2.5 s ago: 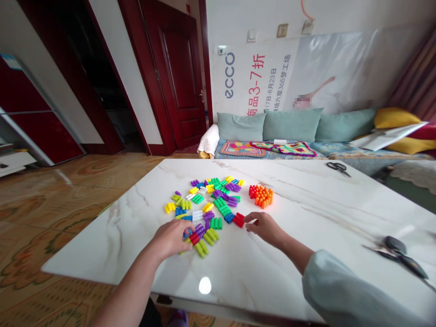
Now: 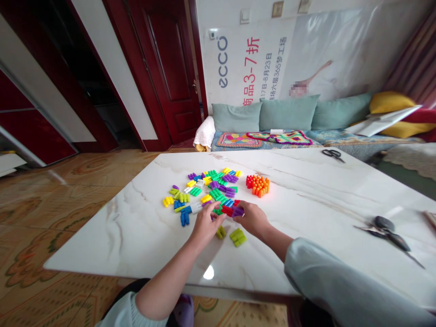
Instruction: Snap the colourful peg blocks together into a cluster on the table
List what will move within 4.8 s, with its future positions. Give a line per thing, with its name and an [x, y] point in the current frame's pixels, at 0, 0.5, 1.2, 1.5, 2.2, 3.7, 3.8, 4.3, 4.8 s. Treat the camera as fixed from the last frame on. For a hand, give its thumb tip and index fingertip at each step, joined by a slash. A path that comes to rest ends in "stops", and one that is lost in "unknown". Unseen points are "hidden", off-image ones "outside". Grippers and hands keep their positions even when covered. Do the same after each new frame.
red peg block: [227, 211] [217, 216] [231, 199] stops
purple peg block: [238, 212] [243, 219] [238, 211] stops
lime green peg block: [238, 237] [238, 237] [234, 234] [229, 218] stops
lime green peg block: [202, 239] [202, 239] [203, 240] [214, 222] [215, 226] stops
yellow peg block: [238, 174] [238, 174] [238, 174] [238, 174] [238, 174] [240, 171] [246, 172] [261, 172] [261, 172]
left hand: [224, 214]/[221, 203] [221, 214]/[221, 215] [203, 256]/[202, 244] [211, 224]/[212, 217] [181, 188]/[184, 190] [235, 177]/[234, 175] [234, 177]/[233, 175] [235, 204]/[235, 192] [235, 241]/[238, 214]
right hand: [236, 218]/[237, 212] [242, 225]/[245, 224] [245, 255]/[239, 253] [240, 223]/[240, 224] [249, 222]/[249, 225] [249, 223]/[248, 224] [249, 222]/[248, 223] [249, 222]/[248, 223] [249, 217]/[252, 223]

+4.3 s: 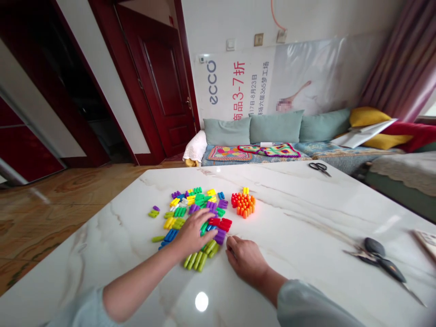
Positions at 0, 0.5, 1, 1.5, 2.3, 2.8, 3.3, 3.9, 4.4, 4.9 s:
yellow peg block: [245, 191] [245, 191] [245, 191] [272, 203] [231, 239] [235, 242] [217, 232] stops
left hand: [215, 230]/[216, 215] [213, 276]/[218, 242] [212, 279]/[218, 243] [212, 274]/[217, 242] [211, 270]/[217, 243] [211, 271]/[217, 243] [205, 262]/[205, 244] [213, 198]/[213, 184] [213, 202]/[217, 196] [208, 204]/[213, 198]
right hand: [230, 251]/[230, 251] [230, 244]/[234, 251] [261, 192]/[244, 190] [272, 203]/[275, 202] [232, 230]/[231, 234] [241, 236]/[238, 236] [237, 245]/[237, 243] [239, 249]/[236, 249] stops

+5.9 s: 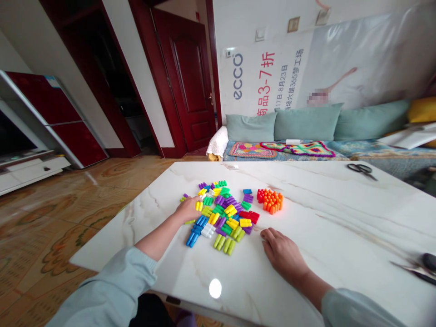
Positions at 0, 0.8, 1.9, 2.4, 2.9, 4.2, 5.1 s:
yellow peg block: [200, 205] [213, 219] [213, 219] [213, 219] [213, 219] [213, 219] hidden
yellow peg block: [217, 192] [217, 191] [220, 188] [246, 223] stops
left hand: [198, 213]/[202, 202] [215, 198]/[220, 180] [217, 194]/[221, 192] [225, 190]/[226, 184] [219, 189]/[215, 184] [208, 238]/[201, 221] [231, 253]/[232, 225]
right hand: [266, 241]/[262, 241] [266, 241]/[263, 241] [267, 242]/[263, 241] [267, 242]/[263, 240] [267, 242]/[263, 241] [266, 241]/[260, 236] [248, 235]/[237, 217]

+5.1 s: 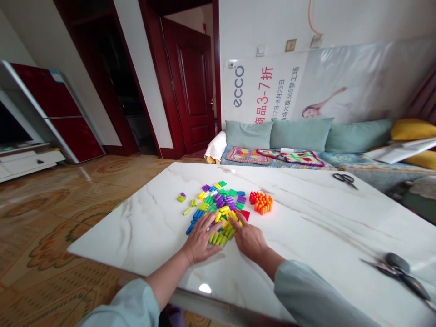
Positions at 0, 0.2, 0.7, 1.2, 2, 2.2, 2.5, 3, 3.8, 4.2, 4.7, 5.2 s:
yellow peg block: [238, 223] [237, 223] [239, 223] [265, 234] [270, 228] [268, 227] [263, 225] [262, 228] [261, 227] [269, 227] stops
right hand: [238, 232]/[229, 216] [238, 233]/[230, 218] [239, 226]/[242, 224] [269, 230]/[264, 228] [269, 230]/[266, 221] [269, 224]/[266, 222] [268, 223]/[263, 222] [264, 234]/[261, 222] [266, 232]/[259, 225] [277, 232]/[267, 222] [272, 225]/[271, 217] [273, 229]/[268, 218]

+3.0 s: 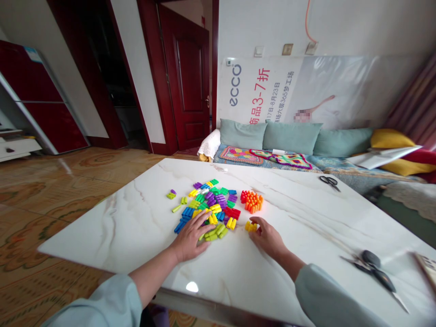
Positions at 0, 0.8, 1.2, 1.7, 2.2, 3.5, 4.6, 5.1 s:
yellow peg block: [251, 227] [251, 226] [258, 226] [260, 221] [259, 224] [267, 220] [263, 198] [261, 196]
right hand: [253, 233]/[251, 221] [256, 231]/[249, 224] [266, 231]/[257, 221] [262, 224]/[261, 216] [262, 228]/[258, 217] [266, 223]/[266, 217] [267, 201]/[263, 193] [273, 199]/[270, 190]

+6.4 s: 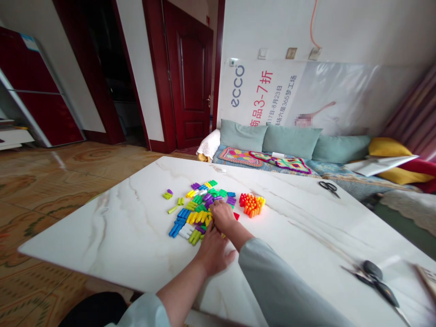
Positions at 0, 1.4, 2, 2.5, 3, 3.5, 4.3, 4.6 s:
yellow peg block: [211, 216] [268, 205] [264, 202] stops
yellow peg block: [201, 217] [201, 217] [201, 217] [201, 217] [199, 216] [260, 187] [268, 207] [267, 206]
right hand: [215, 211]/[212, 211] [269, 205]/[269, 204] [268, 207]/[268, 201] [218, 210]/[210, 202] [203, 219]/[197, 213] [262, 190]/[262, 188] [271, 209]/[270, 208] [269, 209]/[269, 205]

